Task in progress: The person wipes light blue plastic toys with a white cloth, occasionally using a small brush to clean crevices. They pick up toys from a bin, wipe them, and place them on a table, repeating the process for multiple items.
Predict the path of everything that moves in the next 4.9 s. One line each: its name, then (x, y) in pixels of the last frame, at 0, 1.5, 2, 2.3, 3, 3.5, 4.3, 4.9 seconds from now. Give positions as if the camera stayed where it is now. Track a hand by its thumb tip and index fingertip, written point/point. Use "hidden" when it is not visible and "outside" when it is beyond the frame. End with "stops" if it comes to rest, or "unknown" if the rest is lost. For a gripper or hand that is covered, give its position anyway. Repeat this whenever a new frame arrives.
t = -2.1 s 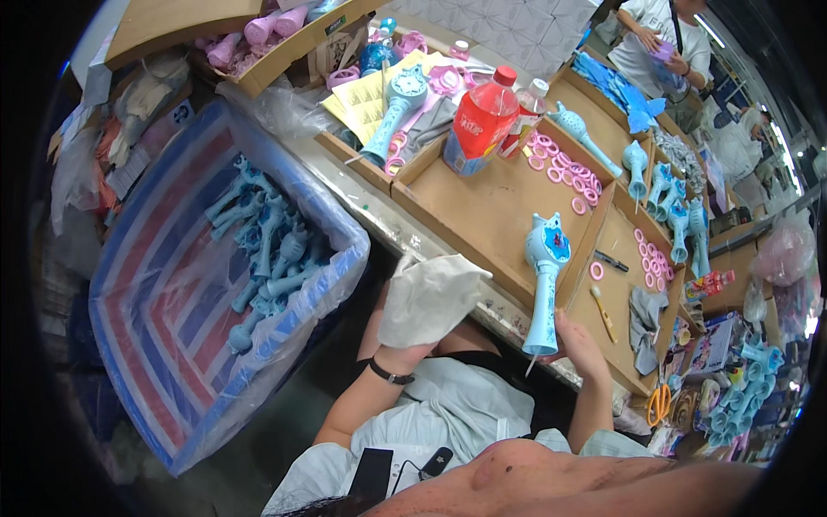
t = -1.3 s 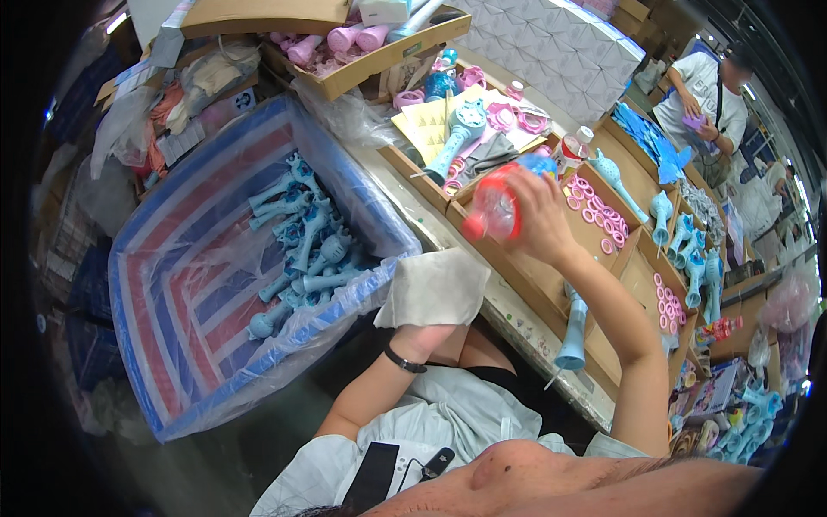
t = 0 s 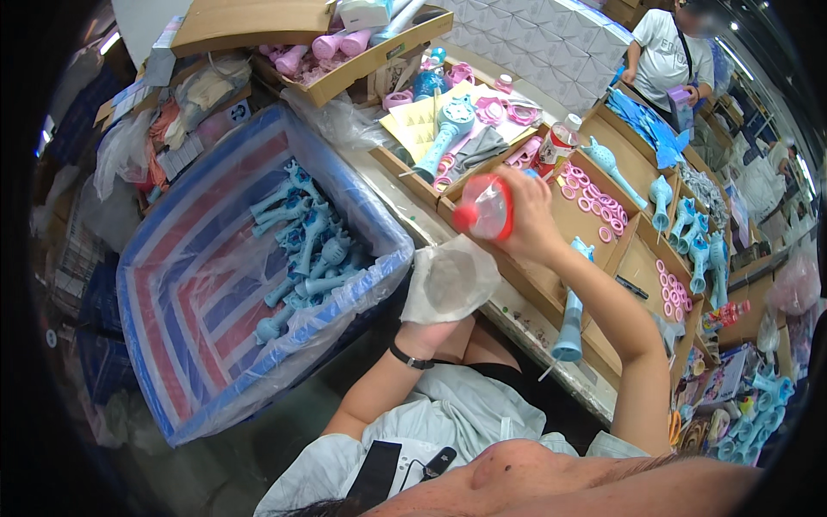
white cloth: (450, 279) (459, 317) (460, 316) (458, 316) (466, 318) (453, 328) (436, 300) (253, 294)
light blue toy wand: (574, 296) (540, 307) (512, 318) (509, 320) (514, 320) (514, 324) (654, 227) (669, 207)
red-labelled plastic bottle: (488, 206) (512, 166) stops
left hand: (423, 251)/(463, 246) (471, 300)/(474, 284) (495, 305)/(486, 269) (484, 300)/(480, 271) (498, 307)/(488, 267) (494, 335)/(497, 285) (435, 278)/(444, 258) (227, 294)/(235, 263)
right hand: (488, 229)/(498, 174) (516, 371)/(512, 358) (486, 382)/(485, 372) (482, 385)/(483, 375) (481, 388)/(482, 379) (491, 394)/(489, 385) (640, 272)/(621, 258) (649, 216)/(642, 216)

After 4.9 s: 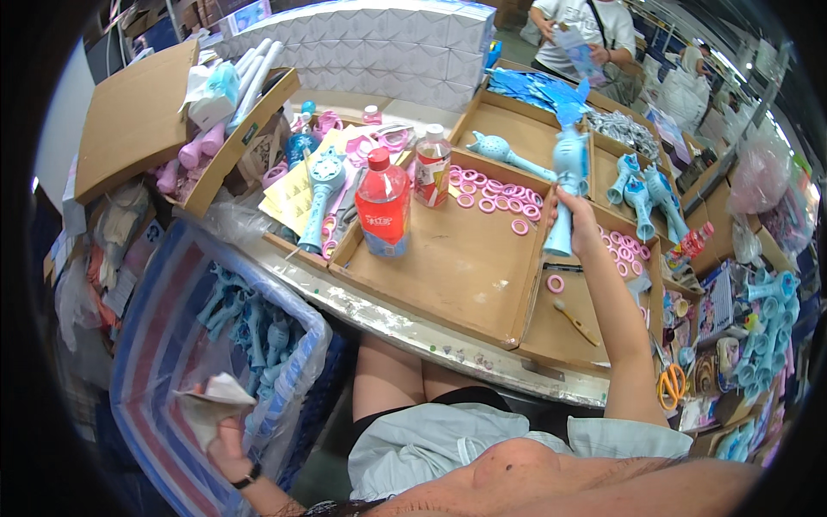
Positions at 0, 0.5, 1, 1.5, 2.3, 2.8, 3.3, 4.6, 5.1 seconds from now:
white cloth: (213, 405) (213, 358) (197, 366) (199, 367) (197, 357) (205, 373) (204, 370) (334, 372) (343, 369)
light blue toy wand: (569, 178) (546, 232) (511, 246) (523, 249) (547, 169) (533, 149) stops
light blue toy wand: hidden hidden hidden hidden hidden hidden (271, 336) (380, 375) (389, 357)
left hand: (193, 411)/(189, 383) (194, 351)/(199, 343) (187, 366)/(179, 346) (187, 354)/(188, 343) (186, 349)/(187, 335) (189, 371)/(191, 356) (195, 363)/(200, 353) (334, 348)/(329, 326) (377, 344)/(330, 315)
right hand: (558, 190)/(552, 193) (563, 235)/(535, 233) (536, 252)/(514, 268) (541, 258)/(523, 269) (519, 177)/(522, 164) (276, 377)/(273, 376) (267, 320)/(254, 291) (410, 415)/(411, 399) (413, 401)/(423, 386)

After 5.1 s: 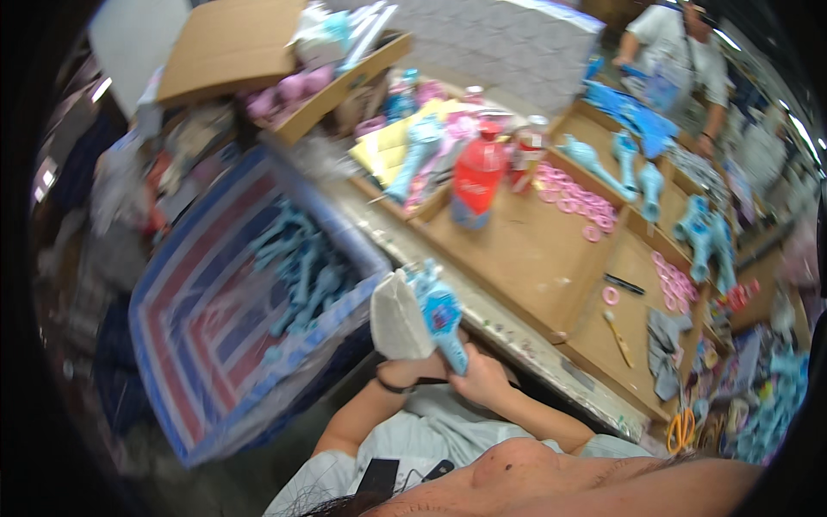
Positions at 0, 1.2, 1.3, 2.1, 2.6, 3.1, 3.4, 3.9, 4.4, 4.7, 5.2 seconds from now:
white cloth: (398, 318) (389, 311) (391, 312) (402, 312) (397, 317) (419, 316) (402, 332) (400, 325) (409, 319) (414, 328) (417, 324)
light blue toy wand: (442, 321) (451, 337) (452, 342) (448, 352) (452, 347) (454, 371) (461, 346) (462, 355) (490, 338) (464, 355) (464, 365)
left hand: (439, 302)/(401, 264) (402, 282)/(442, 282) (406, 282)/(440, 283) (410, 286)/(438, 303) (392, 285)/(440, 298) (421, 274)/(441, 275) (414, 296)/(451, 305) (424, 309)/(456, 314) (408, 298)/(441, 290) (432, 300)/(456, 312) (447, 317)/(455, 311)
right hand: (448, 371)/(461, 360) (460, 384)/(475, 371) (464, 387)/(479, 375) (468, 397)/(480, 381) (486, 379)/(492, 364) (461, 404)/(462, 384) (470, 381)/(479, 369) (481, 381)/(485, 367) (476, 382)/(489, 360) (478, 382)/(484, 362) (482, 392)/(487, 374)

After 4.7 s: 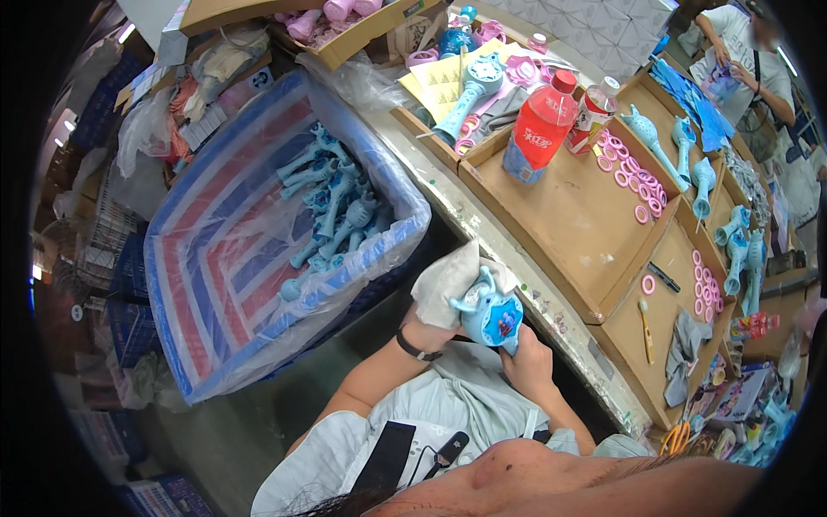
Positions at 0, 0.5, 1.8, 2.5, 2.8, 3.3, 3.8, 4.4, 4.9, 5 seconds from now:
white cloth: (450, 283) (453, 279) (445, 283) (467, 311) (468, 314) (456, 295) (456, 291) (464, 301) (456, 301) (456, 303)
light blue toy wand: (495, 318) (492, 328) (497, 313) (516, 346) (513, 343) (497, 334) (499, 338) (504, 347) (504, 333) (501, 329)
left hand: (474, 255)/(497, 272) (488, 276)/(495, 270) (464, 241)/(504, 262) (485, 249)/(561, 293) (487, 247)/(560, 293) (466, 255)/(522, 292) (503, 273)/(511, 287) (475, 248)/(549, 295) (467, 263)/(531, 289) (465, 263)/(524, 287)
right hand: (502, 347)/(512, 328) (502, 358)/(511, 340) (515, 346)/(520, 324) (475, 350)/(485, 331) (480, 348)/(491, 327) (490, 354)/(498, 333) (490, 365)/(500, 344) (488, 373)/(503, 343) (491, 364)/(508, 331) (491, 363)/(509, 328)

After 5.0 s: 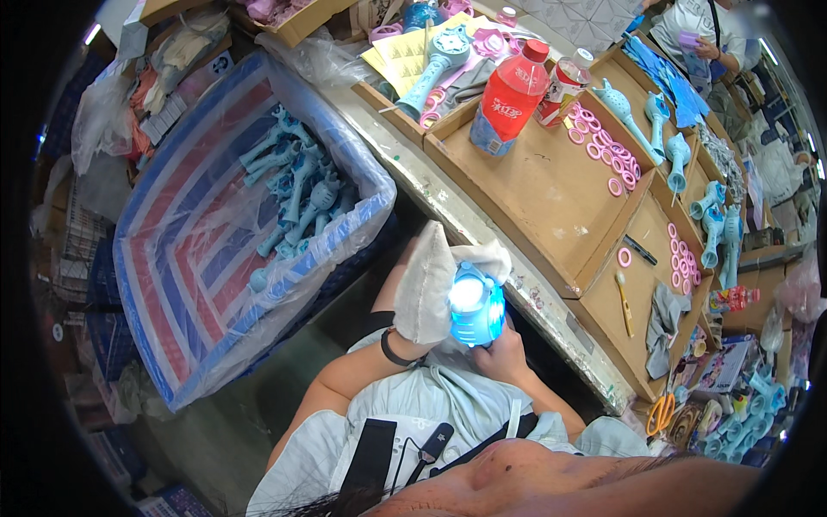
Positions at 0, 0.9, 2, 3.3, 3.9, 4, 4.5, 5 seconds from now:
white cloth: (428, 283) (437, 277) (426, 272) (478, 327) (476, 326) (478, 326) (473, 310) (467, 294)
light blue toy wand: (476, 308) (485, 317) (479, 291) (501, 296) (499, 296) (501, 296) (506, 288) (519, 302)
small yellow brush: (624, 304) (624, 304) (624, 304) (590, 252) (585, 256) (584, 257) (631, 303) (628, 316)
left hand: (435, 241)/(498, 263) (440, 223)/(508, 238) (415, 221)/(484, 237) (503, 318)/(499, 265) (506, 319)/(502, 264) (506, 316)/(502, 265) (496, 267)/(521, 275) (515, 289)/(519, 271)
right hand: (468, 342)/(484, 306) (502, 339)/(477, 346) (484, 321)/(485, 308) (593, 264)/(588, 257) (585, 270)/(582, 263) (586, 269)/(582, 264) (632, 311)/(635, 308) (576, 242)/(550, 215)

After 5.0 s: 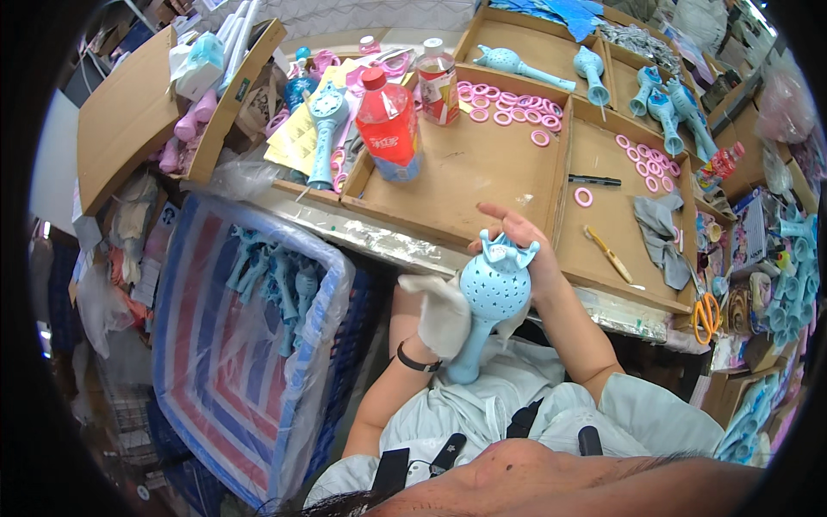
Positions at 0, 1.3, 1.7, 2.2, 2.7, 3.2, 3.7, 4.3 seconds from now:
white cloth: (442, 314) (428, 306) (410, 318) (443, 321) (462, 319) (463, 315) (450, 326) (451, 316)
light blue toy wand: (490, 299) (405, 275) (405, 282) (394, 275) (457, 283) (467, 277) (489, 253) (476, 248)
left hand: (478, 290)/(483, 268) (410, 283)/(435, 285) (401, 300)/(432, 306) (462, 305)/(464, 302) (458, 299)/(465, 276) (471, 298)/(479, 281) (468, 315)/(490, 333) (479, 286)/(472, 288)
right hand: (507, 220)/(478, 207) (442, 341)/(452, 317) (444, 356)/(451, 340) (486, 313)/(479, 274) (453, 249)/(456, 228) (475, 236)/(469, 222) (535, 204)/(490, 198) (517, 271)/(512, 267)

